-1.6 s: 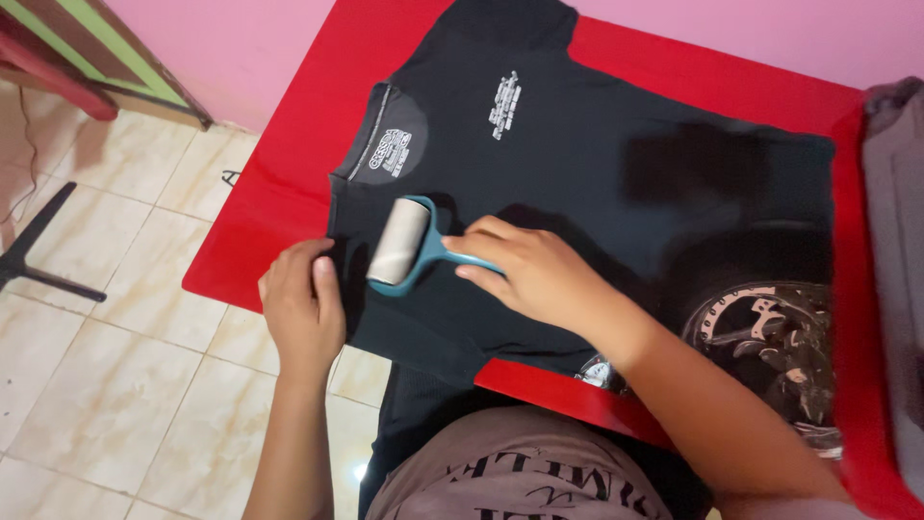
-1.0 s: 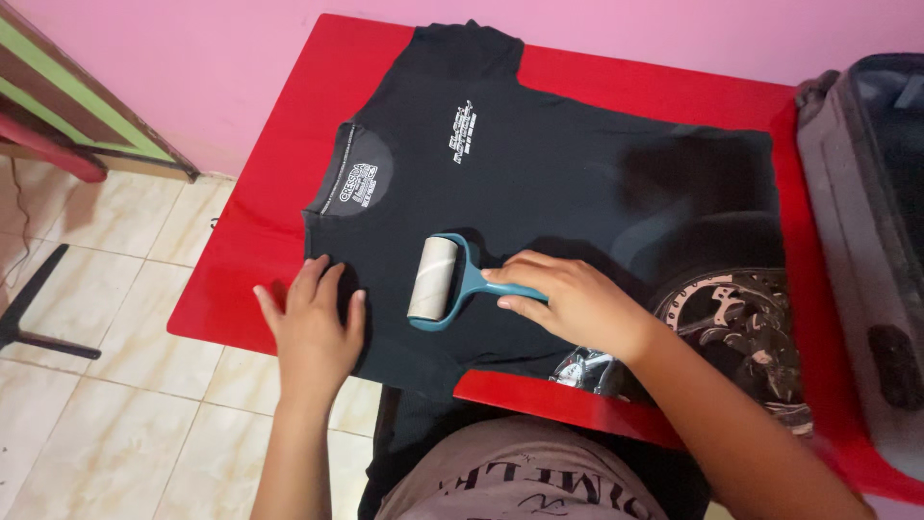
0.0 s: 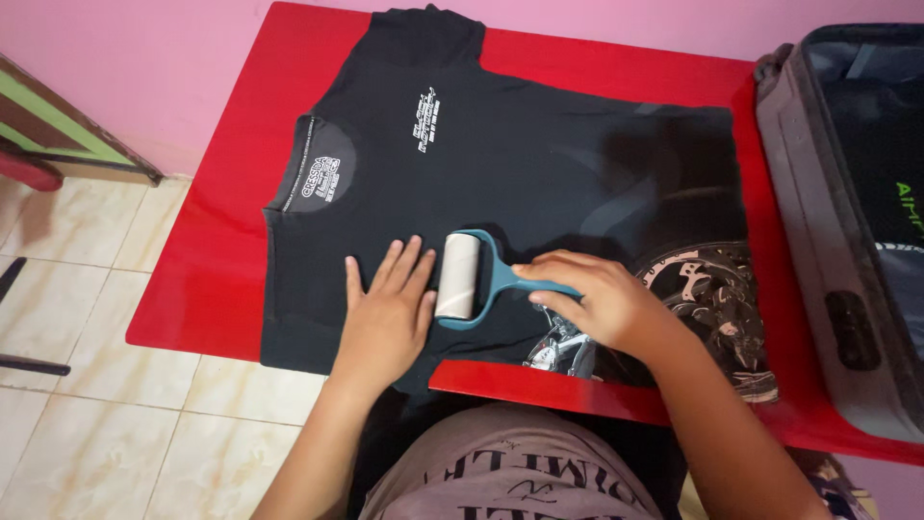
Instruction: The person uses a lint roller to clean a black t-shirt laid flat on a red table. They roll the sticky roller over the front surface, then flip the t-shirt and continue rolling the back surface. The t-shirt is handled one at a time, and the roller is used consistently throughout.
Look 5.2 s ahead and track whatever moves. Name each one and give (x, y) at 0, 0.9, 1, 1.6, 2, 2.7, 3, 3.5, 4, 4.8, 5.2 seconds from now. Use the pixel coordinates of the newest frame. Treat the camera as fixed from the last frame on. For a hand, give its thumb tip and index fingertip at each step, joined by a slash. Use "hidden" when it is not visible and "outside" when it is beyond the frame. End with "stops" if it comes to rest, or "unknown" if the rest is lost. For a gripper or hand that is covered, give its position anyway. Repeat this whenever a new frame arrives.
blue lint roller: (487, 279) (577, 294) (601, 300) (630, 301) (689, 305) (780, 322) (778, 340) (760, 341) (762, 344) (750, 337) (721, 336)
left hand: (429, 297)/(426, 255) (499, 324)/(494, 274) (503, 327)/(498, 276) (533, 339)/(533, 289) (532, 336)/(532, 287) (538, 334)/(541, 286) stops
right hand: (537, 302)/(522, 268) (634, 320)/(620, 284) (646, 318)/(634, 279) (662, 314)/(658, 282) (701, 300)/(702, 274) (811, 310)/(806, 294) (805, 334)/(792, 322) (782, 331)/(779, 315) (770, 336)/(782, 321) (763, 336)/(772, 320) (746, 340)/(756, 321)

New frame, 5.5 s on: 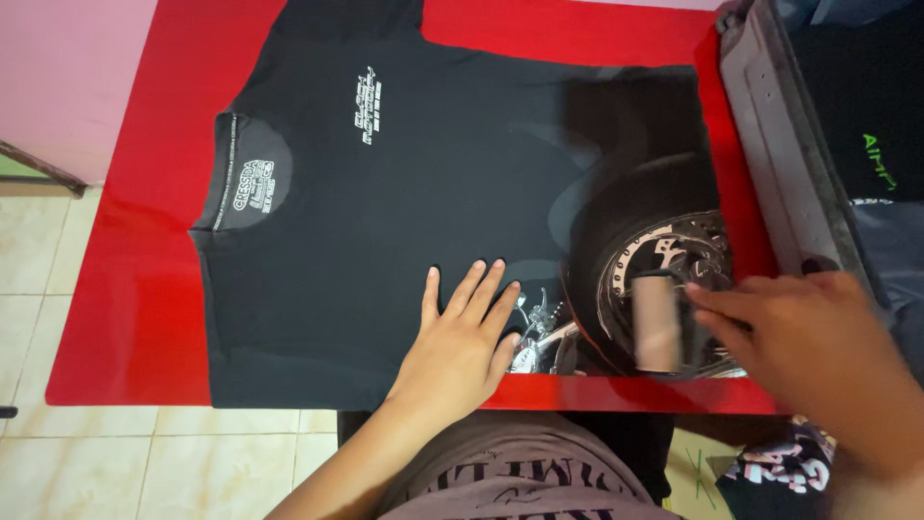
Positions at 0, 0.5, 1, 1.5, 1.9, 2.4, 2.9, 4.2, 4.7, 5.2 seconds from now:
blue lint roller: (676, 318) (694, 327) (663, 329) (605, 325) (563, 314) (433, 292) (406, 289) (359, 249) (511, 218) (572, 158)
left hand: (514, 340)/(512, 285) (514, 337)/(510, 284) (514, 337)/(510, 282) (494, 334)/(497, 292) (346, 320)/(334, 268) (284, 314)/(263, 274) (268, 314)/(257, 280) (285, 308)/(241, 260) (400, 269)/(390, 219) (462, 176)/(455, 154)
right hand: (717, 327)/(717, 306) (708, 337)/(715, 313) (665, 337)/(670, 307) (624, 333)/(623, 299) (581, 328)/(583, 283) (477, 327)/(470, 261) (432, 311)/(427, 253) (397, 274)/(378, 215) (534, 233)/(517, 184) (590, 177)/(589, 139)

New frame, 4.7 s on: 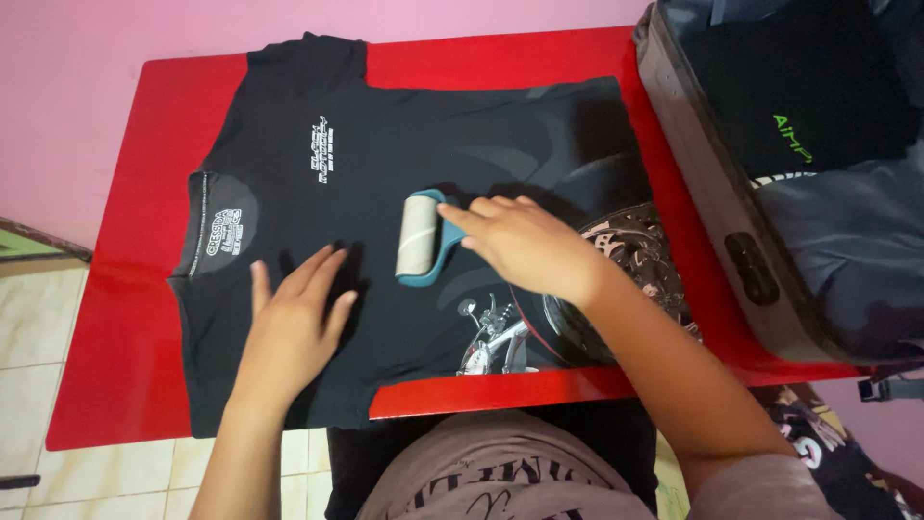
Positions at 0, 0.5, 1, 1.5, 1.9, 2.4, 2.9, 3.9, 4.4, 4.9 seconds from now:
blue lint roller: (435, 237) (477, 174) (536, 122) (579, 65) (591, 64) (582, 73) stops
black printed t-shirt: (413, 231) (413, 231) (413, 231) (413, 231) (413, 231) (413, 231) (404, 238) (404, 258) (423, 299) (421, 288)
left hand: (350, 297)/(337, 253) (403, 207)/(396, 188) (398, 189)/(386, 151) (374, 175)/(348, 143) (356, 174)/(329, 139) (278, 171)/(243, 151) (274, 168)/(243, 157) (263, 152)/(249, 150) (308, 261)/(313, 194) (302, 238)/(311, 195)
right hand: (465, 248)/(444, 207) (510, 191)/(505, 158) (569, 162)/(581, 121) (611, 100)/(618, 64) (632, 115)/(636, 79) (571, 136)/(567, 100) (561, 139)/(574, 100) (561, 133)/(592, 112) (620, 217)/(636, 196) (580, 217)/(569, 187)

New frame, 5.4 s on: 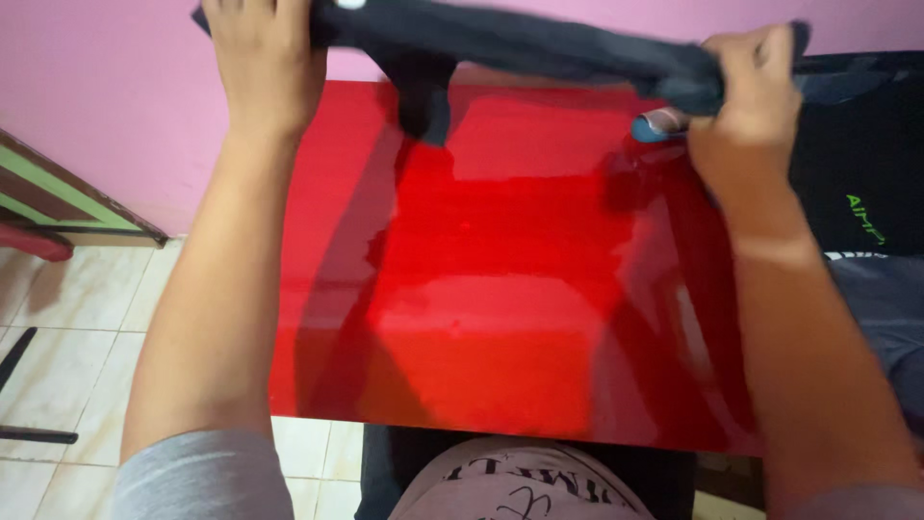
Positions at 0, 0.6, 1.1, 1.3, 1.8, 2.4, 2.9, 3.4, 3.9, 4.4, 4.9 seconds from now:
black printed t-shirt: (498, 43) (484, 208) (486, 231) (485, 235) (482, 239) (482, 239) (481, 241) (474, 250) stops
right hand: (708, 104)/(704, 68) (692, 284)/(656, 248) (706, 327)/(676, 303) (709, 343)/(685, 319) (705, 332)/(693, 297) (684, 352)/(697, 310) (712, 336)/(714, 323) (687, 322)/(689, 283) (598, 189)/(605, 152) (682, 172)/(692, 151) (686, 173)/(679, 146)

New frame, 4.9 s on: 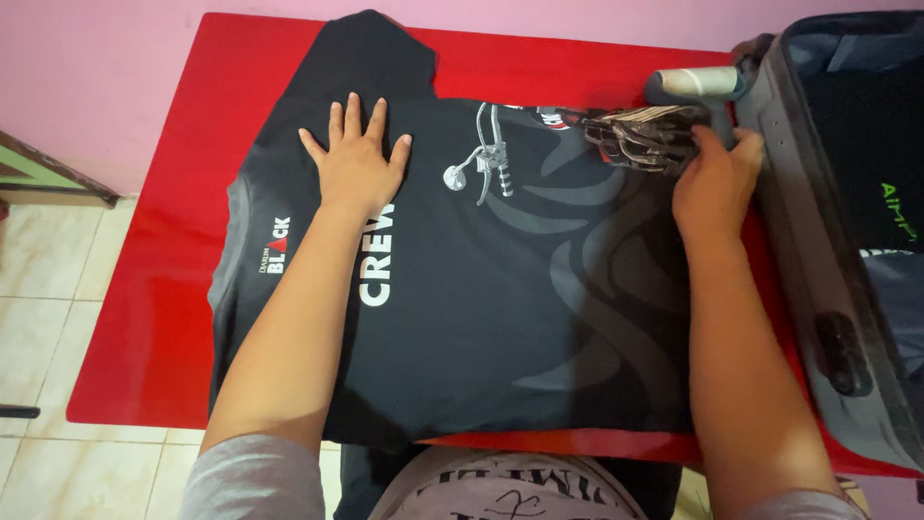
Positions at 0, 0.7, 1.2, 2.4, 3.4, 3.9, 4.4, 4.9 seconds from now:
blue lint roller: (706, 97) (675, 92) (578, 93) (210, 290) (209, 278) (218, 254) (217, 247) (232, 201)
left hand: (405, 139)/(377, 100) (405, 136)/(379, 96) (436, 159)/(437, 137) (222, 329)/(191, 281) (216, 309)/(192, 271) (219, 284)/(197, 245) (220, 276)/(197, 240) (237, 226)/(212, 189)
right hand: (704, 160)/(699, 129) (655, 163)/(667, 118) (592, 172)/(578, 134) (366, 340)/(332, 294) (368, 340)/(337, 291) (366, 327)/(343, 274) (365, 322)/(342, 269) (369, 301)/(344, 269)

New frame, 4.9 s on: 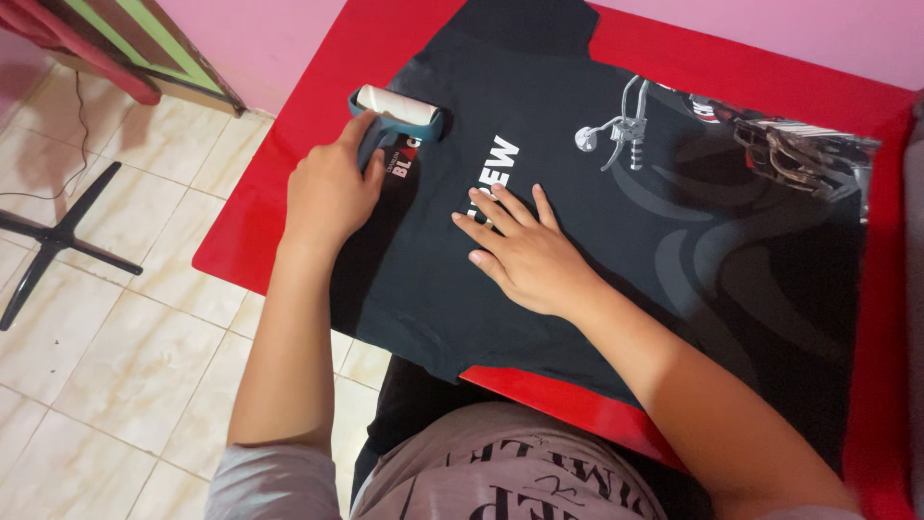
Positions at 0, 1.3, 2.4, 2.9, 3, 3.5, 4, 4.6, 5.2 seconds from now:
blue lint roller: (387, 126) (419, 63) (428, 85) (409, 125) (412, 124) (378, 201) (362, 249) (367, 273) (397, 232)
left hand: (379, 152)/(366, 112) (411, 84)/(399, 51) (416, 112)/(404, 70) (401, 157)/(387, 121) (408, 151)/(388, 110) (373, 224)/(357, 192) (347, 278)/(337, 244) (352, 300)/(341, 272) (391, 258)/(377, 224)
right hand: (477, 253)/(459, 218) (473, 259)/(456, 217) (477, 259)/(459, 218) (478, 256)/(460, 217) (478, 256)/(461, 216) (478, 255)/(460, 216) (480, 251)/(462, 213) (478, 261)/(463, 207) (494, 231)/(484, 189)

